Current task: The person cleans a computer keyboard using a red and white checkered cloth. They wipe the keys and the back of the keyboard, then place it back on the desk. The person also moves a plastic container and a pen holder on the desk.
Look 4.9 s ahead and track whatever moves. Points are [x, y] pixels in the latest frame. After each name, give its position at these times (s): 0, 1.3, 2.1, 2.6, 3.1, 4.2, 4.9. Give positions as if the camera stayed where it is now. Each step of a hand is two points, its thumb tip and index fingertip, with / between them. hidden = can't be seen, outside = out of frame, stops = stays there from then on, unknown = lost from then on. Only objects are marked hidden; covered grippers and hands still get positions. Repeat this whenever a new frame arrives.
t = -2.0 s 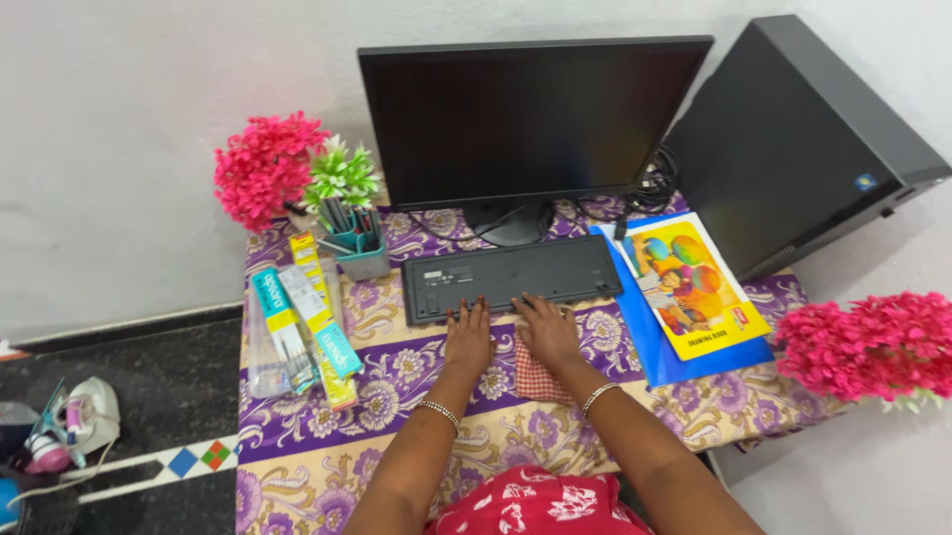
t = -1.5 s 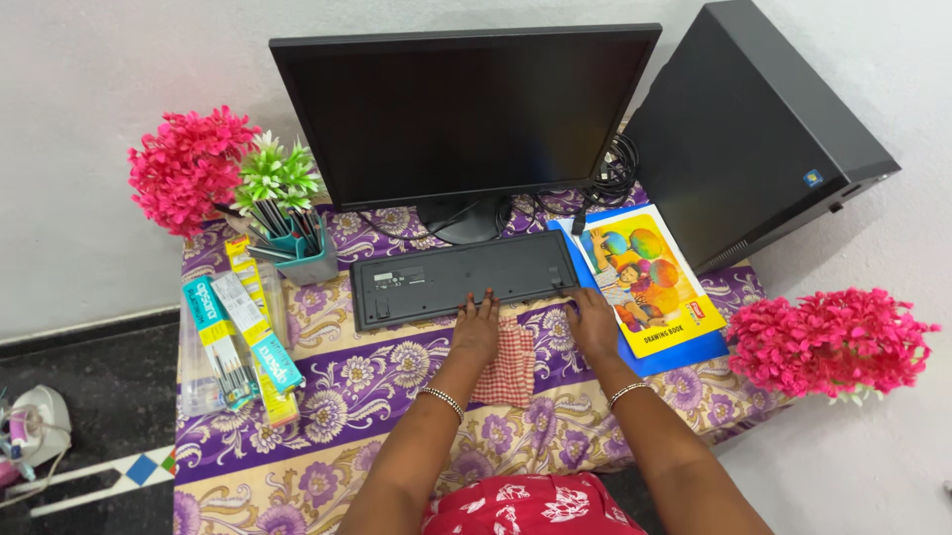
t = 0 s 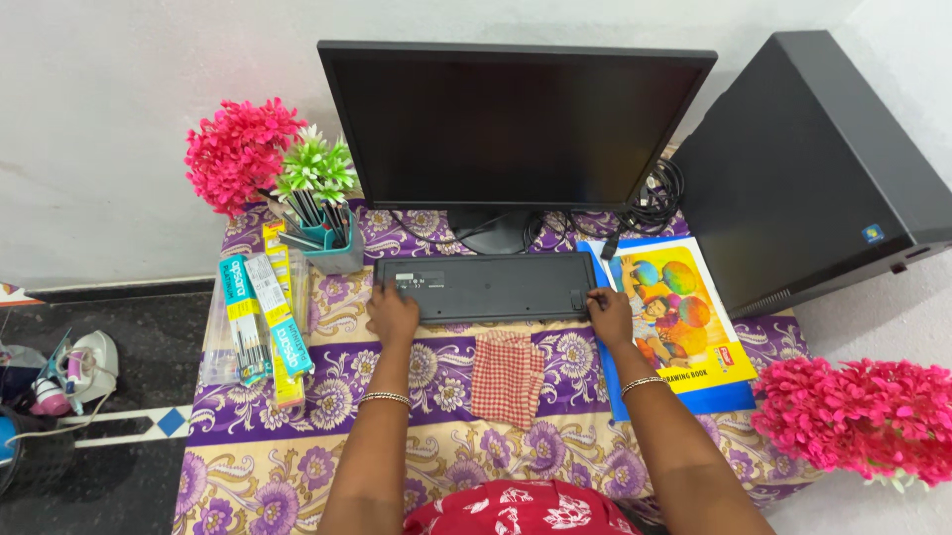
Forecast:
black computer keyboard: [485, 288] [496, 297] [496, 359] [485, 301] [478, 302] stops
red and white checkered cloth: [507, 379] [507, 379] [507, 379] [507, 379] [507, 379] [512, 363] [482, 349]
left hand: [408, 298]/[391, 279] [364, 275]/[373, 272] [369, 372]/[378, 361] [375, 320]/[370, 303] [380, 324]/[373, 314] [485, 374]/[495, 377] [464, 358]/[457, 340]
right hand: [587, 298]/[591, 291] [639, 277]/[629, 280] [631, 352]/[629, 346] [607, 305]/[607, 291] [576, 314]/[595, 292] [519, 365]/[524, 334] [516, 372]/[524, 361]

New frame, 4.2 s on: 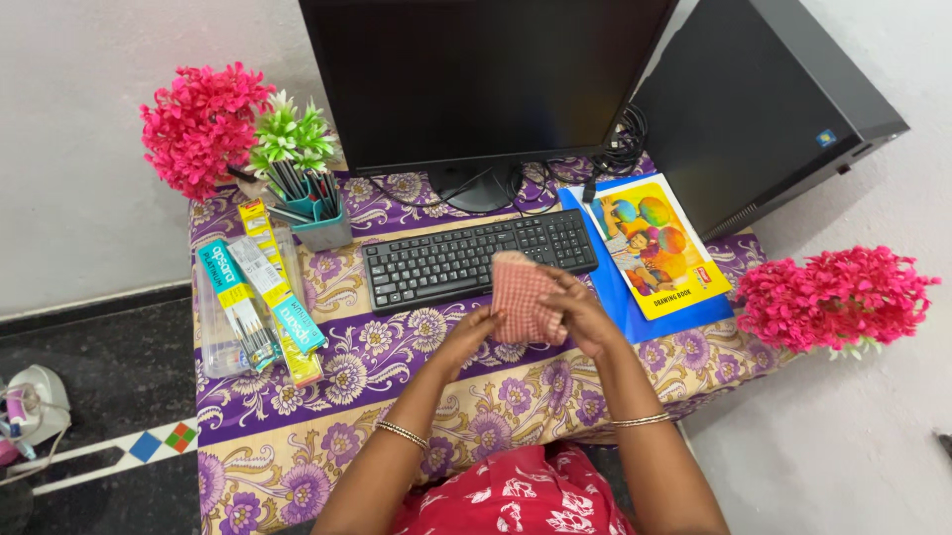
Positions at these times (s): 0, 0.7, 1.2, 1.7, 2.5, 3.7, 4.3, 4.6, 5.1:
red and white checkered cloth: [527, 300] [486, 298] [485, 306] [493, 302] [504, 288] [516, 265] [434, 285] [514, 267] [429, 283]
left hand: [502, 315]/[509, 319] [472, 308]/[461, 293] [461, 313]/[466, 313] [433, 260]/[432, 251] [489, 294]/[486, 296] [391, 315]/[368, 286] stops
right hand: [539, 298]/[536, 270] [525, 313]/[528, 303] [511, 317]/[502, 301] [546, 277]/[545, 259] [480, 324]/[484, 293] [521, 273]/[497, 252] [422, 304]/[397, 287] [510, 281]/[494, 260] [420, 297]/[404, 275]

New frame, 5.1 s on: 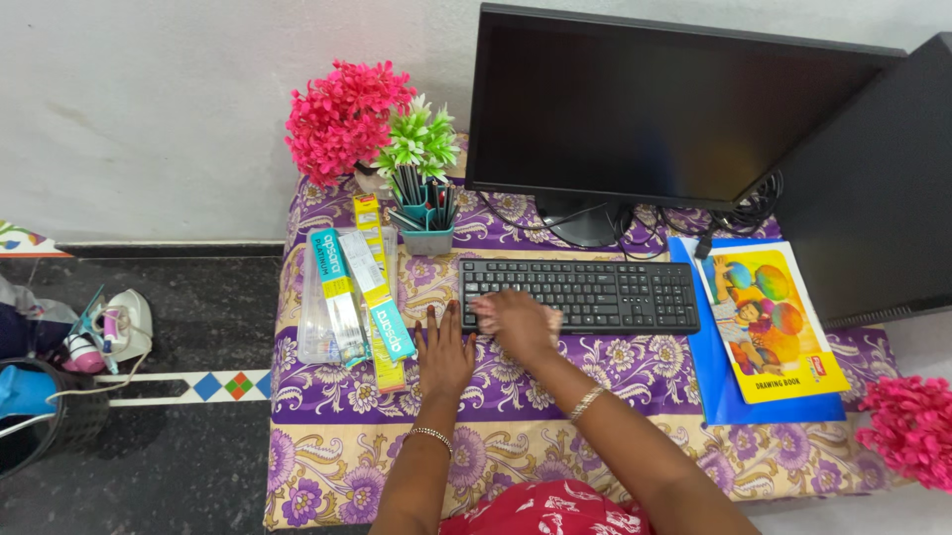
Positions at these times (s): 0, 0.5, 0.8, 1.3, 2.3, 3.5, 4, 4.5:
red and white checkered cloth: [513, 315] [555, 276] [497, 289] [590, 283] [496, 280] [557, 336] [592, 349] [648, 364]
left hand: [473, 335]/[454, 302] [474, 335]/[453, 303] [472, 337]/[457, 310] [472, 337]/[463, 303] [471, 338]/[455, 304] [464, 336]/[449, 302] [458, 340]/[444, 307] [470, 316]/[447, 308]
right hand: [501, 327]/[490, 302] [541, 281]/[537, 255] [453, 303]/[470, 264] [569, 288]/[570, 252] [480, 295]/[467, 262] [554, 354]/[549, 310] [571, 363]/[557, 341] [644, 378]/[635, 348]

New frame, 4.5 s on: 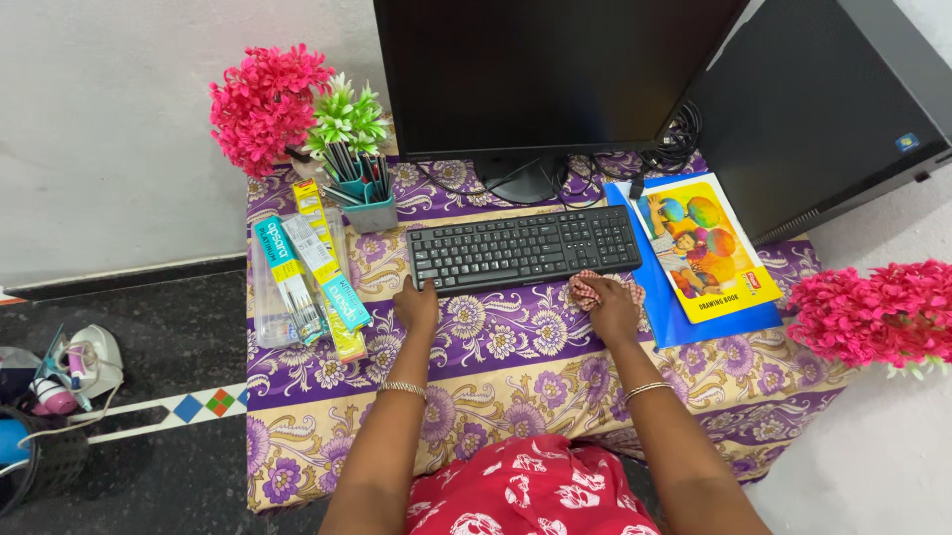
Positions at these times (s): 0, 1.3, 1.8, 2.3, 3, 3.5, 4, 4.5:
black computer keyboard: [524, 250] [537, 240] [545, 224] [563, 197] [545, 217] [548, 207] [553, 206] [562, 194]
red and white checkered cloth: [599, 293] [594, 229] [636, 191] [627, 195] [463, 289] [541, 235] [489, 261] [613, 188]
left hand: [430, 280]/[408, 277] [428, 265]/[439, 273] [440, 236]/[416, 229] [506, 222]/[502, 213] [492, 214]/[487, 216] [495, 219]/[495, 215] [507, 218]/[492, 209] [506, 240]/[499, 210]
right hand: [598, 306]/[585, 281] [584, 252]/[578, 223] [634, 212]/[622, 180] [617, 198]/[633, 175] [468, 274]/[481, 254] [557, 214]/[581, 214] [493, 241]/[503, 233] [613, 180]/[632, 170]

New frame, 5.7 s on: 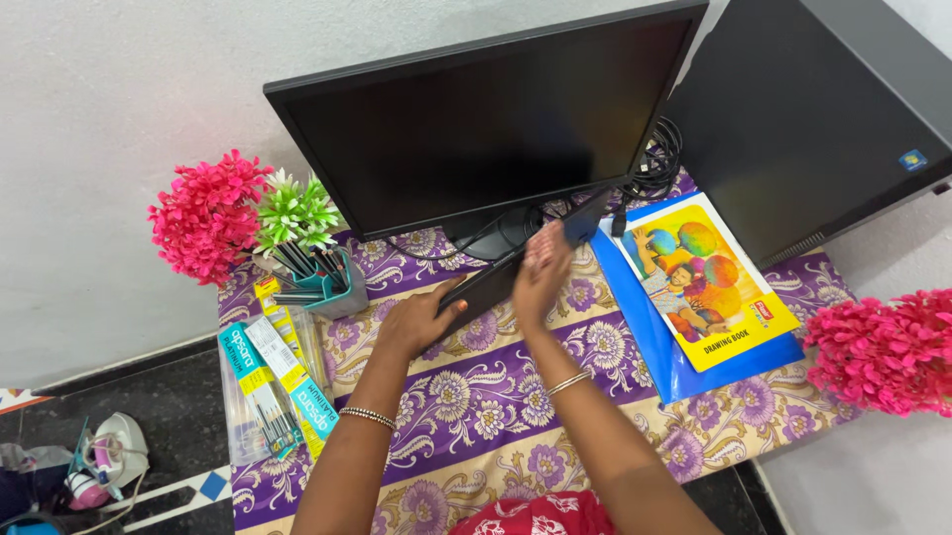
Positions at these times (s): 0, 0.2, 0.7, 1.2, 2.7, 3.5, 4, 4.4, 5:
black computer keyboard: [513, 267] [515, 271] [515, 274] [520, 267] [511, 281] [515, 276] [512, 278] [516, 275] [498, 283]
red and white checkered cloth: [546, 248] [480, 294] [569, 236] [565, 247] [544, 291] [452, 340] [491, 290] [455, 335] [436, 359]
left hand: [467, 304]/[459, 278] [465, 301]/[459, 273] [466, 313]/[460, 278] [467, 302]/[456, 277] [466, 298]/[457, 287] [465, 293]/[458, 283] [474, 315]/[462, 279] [464, 307]/[464, 283] [433, 371]/[414, 340]
right hand: [530, 257]/[556, 229] [472, 315]/[485, 280] [565, 251]/[569, 220] [553, 247]/[580, 239] [553, 287]/[553, 273] [450, 349]/[457, 330] [487, 310]/[499, 284] [494, 306]/[486, 290] [480, 317]/[455, 279]

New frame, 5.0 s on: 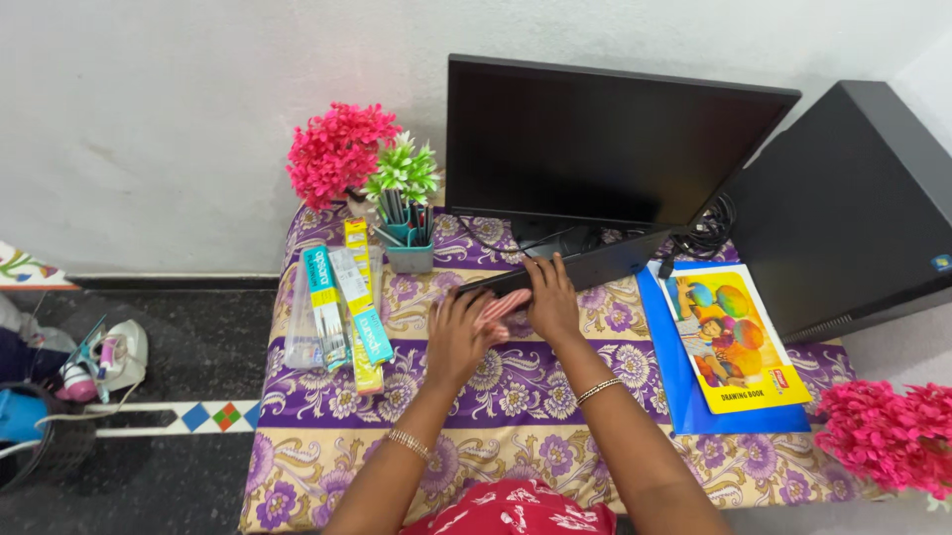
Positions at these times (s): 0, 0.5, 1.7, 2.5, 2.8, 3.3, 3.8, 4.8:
red and white checkered cloth: [500, 314] [427, 292] [469, 331] [534, 314] [541, 287] [572, 269] [574, 262] [672, 241]
left hand: [495, 323]/[485, 293] [466, 302]/[436, 279] [450, 329]/[446, 307] [518, 310]/[514, 281] [526, 279]/[520, 253] [533, 284]/[521, 261] [543, 285]/[527, 264] [586, 276]/[577, 256]
right hand: [536, 298]/[527, 258] [533, 304]/[526, 262] [535, 320]/[533, 270] [527, 309]/[543, 262] [525, 313]/[534, 282] [559, 288]/[570, 260] [569, 281]/[570, 255] [647, 252]/[660, 224]

